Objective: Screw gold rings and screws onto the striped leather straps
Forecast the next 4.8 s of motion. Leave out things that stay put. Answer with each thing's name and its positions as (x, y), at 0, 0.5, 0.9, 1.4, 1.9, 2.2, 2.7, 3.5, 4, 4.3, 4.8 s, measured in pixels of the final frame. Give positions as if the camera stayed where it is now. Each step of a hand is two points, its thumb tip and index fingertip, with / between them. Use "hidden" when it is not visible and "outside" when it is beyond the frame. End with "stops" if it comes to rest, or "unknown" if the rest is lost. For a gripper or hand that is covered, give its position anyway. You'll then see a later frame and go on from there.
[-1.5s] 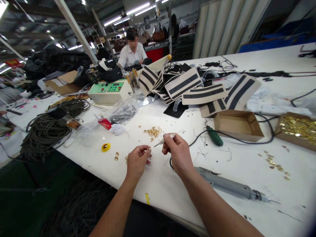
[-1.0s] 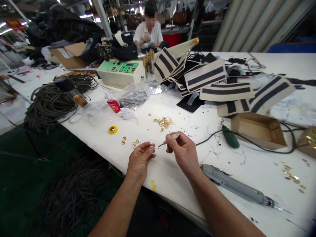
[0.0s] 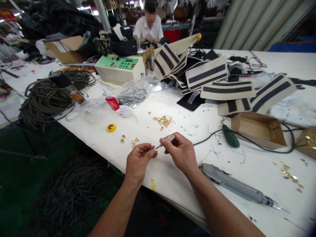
small white-handled screwdriver: (166, 141) (175, 132) (185, 128) (189, 128) (167, 140) (161, 139) (113, 123) (122, 127) (159, 145) stops
small gold ring: (155, 149) (133, 144) hidden hidden hidden hidden hidden hidden hidden hidden hidden
small gold ring: hidden hidden hidden (162, 132) (153, 144) (139, 151) (116, 154) (116, 153) (148, 150) stops
left hand: (154, 149)/(149, 146) (132, 145)/(130, 143) (151, 131)/(151, 128) (163, 133)/(164, 130) (155, 146)/(156, 141) (142, 151)/(143, 146) (117, 154)/(120, 149) (117, 153)/(120, 148) (149, 152)/(149, 145) (149, 153)/(149, 146) (149, 154)/(151, 147)
right hand: (161, 139)/(165, 144) (177, 129)/(173, 133) (188, 124)/(183, 129) (192, 124)/(186, 127) (166, 137)/(165, 138) (160, 135)/(159, 137) (111, 125)/(110, 124) (119, 126)/(124, 124) (157, 142)/(158, 144) (156, 143)/(157, 146) (154, 145)/(157, 148)

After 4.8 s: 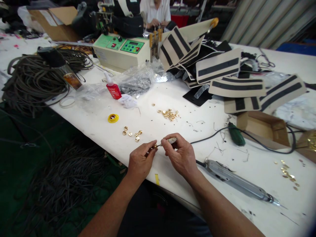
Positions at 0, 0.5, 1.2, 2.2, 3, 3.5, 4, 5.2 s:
small white-handled screwdriver: (167, 142) (179, 137) (210, 129) (181, 136) (176, 139) (175, 141) (174, 143) (201, 129)
small gold ring: (155, 145) (142, 141) hidden hidden hidden hidden hidden hidden
small gold ring: hidden hidden hidden (161, 144) (162, 145) (162, 147) (162, 146) (136, 137)
left hand: (155, 149)/(157, 142) (142, 143)/(143, 141) (176, 118)/(174, 116) (162, 144)/(161, 139) (159, 149)/(161, 147) (159, 148)/(162, 149) (160, 147)/(161, 145) (136, 141)/(137, 133)
right hand: (163, 139)/(165, 143) (180, 133)/(176, 135) (216, 122)/(206, 128) (183, 131)/(180, 134) (176, 135)/(175, 138) (174, 138)/(173, 141) (170, 140)/(170, 143) (208, 125)/(198, 127)

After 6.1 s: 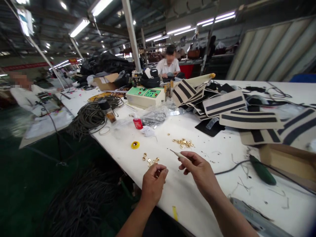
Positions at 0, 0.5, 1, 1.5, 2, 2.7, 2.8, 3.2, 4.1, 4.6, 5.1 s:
small white-handled screwdriver: (181, 156) (140, 143) (141, 139) (181, 165) (182, 171) (185, 171) (191, 169) (200, 167) (206, 166) (185, 177) (182, 178)
small gold ring: (165, 169) (164, 177) (162, 174) (166, 174) (168, 176) (167, 178) (161, 174) hidden hidden hidden hidden
small gold ring: hidden hidden hidden hidden hidden hidden hidden hidden (183, 174) (173, 183) (174, 182)
left hand: (167, 169)/(166, 169) (164, 178)/(161, 176) (160, 175)/(161, 171) (167, 176)/(164, 173) (170, 178)/(166, 175) (168, 178)/(165, 176) (162, 175)/(160, 173) (162, 159)/(162, 155) (182, 173)/(180, 171) (173, 183)/(166, 171) (172, 183)/(167, 170)
right hand: (179, 157)/(179, 154) (139, 144)/(138, 143) (139, 140)/(140, 140) (181, 163)/(181, 160) (181, 168)/(181, 170) (185, 166)/(185, 171) (192, 164)/(189, 168) (202, 160)/(198, 166) (208, 161)/(204, 165) (183, 173)/(184, 177) (179, 174)/(181, 178)

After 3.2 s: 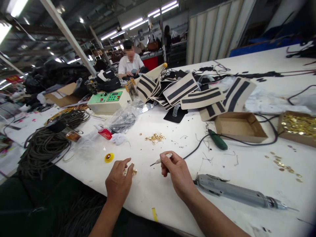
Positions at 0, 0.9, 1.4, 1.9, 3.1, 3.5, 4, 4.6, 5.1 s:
small white-handled screwdriver: (161, 160) (164, 157) (151, 175) (150, 177) (156, 163) (159, 160) (157, 161) (153, 166) (152, 167)
small gold ring: hidden (155, 170) (147, 183) (147, 183) hidden hidden hidden hidden hidden
small gold ring: hidden hidden hidden hidden hidden (147, 137) (144, 168) (143, 172) (146, 173)
left hand: (131, 164)/(131, 160) (153, 170)/(152, 168) (147, 184)/(138, 175) (146, 184)/(138, 173) (137, 146)/(139, 142) (146, 140)/(146, 140) (143, 168)/(144, 165) (143, 173)/(145, 167) (144, 173)/(146, 168)
right hand: (161, 153)/(161, 160) (164, 153)/(164, 157) (148, 172)/(151, 175) (146, 175)/(150, 177) (156, 158)/(155, 161) (159, 155)/(157, 158) (158, 157)/(157, 158) (152, 163)/(153, 163) (152, 165)/(152, 166)

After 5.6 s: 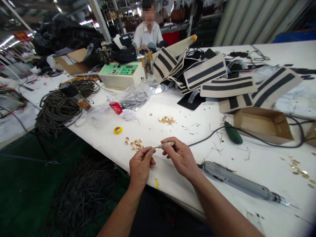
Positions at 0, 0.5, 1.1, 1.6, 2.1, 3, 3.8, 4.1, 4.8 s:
small white-handled screwdriver: (164, 145) (167, 142) (170, 140) (171, 139) (173, 139) (166, 146) (164, 148) stops
small gold ring: (154, 150) (138, 142) hidden hidden hidden hidden hidden hidden hidden
small gold ring: (151, 115) (151, 115) (152, 117) (152, 120) (154, 146) (151, 151) stops
left hand: (152, 149)/(152, 148) (138, 143)/(138, 143) (151, 114)/(152, 112) (154, 119)/(152, 120) (158, 147)/(153, 145) (154, 151)/(156, 146) (152, 152)/(156, 146) (152, 152)/(155, 144) (152, 154)/(154, 142)
right hand: (163, 143)/(162, 144) (168, 139)/(165, 140) (173, 134)/(168, 138) (174, 135)/(169, 137) (177, 135)/(172, 137) (167, 142)/(166, 146) (165, 145)/(164, 149) (162, 149)/(160, 151) (161, 148)/(159, 146)

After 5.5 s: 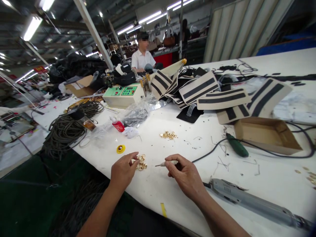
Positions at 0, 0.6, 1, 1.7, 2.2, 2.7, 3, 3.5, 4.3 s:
small white-handled screwdriver: (167, 163) (173, 158) (175, 156) (124, 144) (122, 147) (131, 149) (154, 162) (156, 165) (156, 165)
small gold ring: hidden hidden (156, 135) (116, 160) (116, 157) (125, 163) (147, 170) (148, 171) (148, 172)
left hand: (137, 160)/(139, 153) (161, 136)/(163, 133) (155, 139)/(158, 136) (116, 162)/(116, 159) (117, 159)/(118, 156) (126, 166)/(123, 161) (146, 173)/(141, 166) (147, 174)/(142, 166) (147, 175)/(143, 166)
right hand: (166, 161)/(165, 162) (174, 152)/(172, 157) (176, 152)/(175, 154) (122, 146)/(122, 145) (120, 147)/(121, 147) (129, 148)/(134, 146) (154, 159)/(156, 162) (154, 162)/(157, 165) (154, 163)/(155, 163)

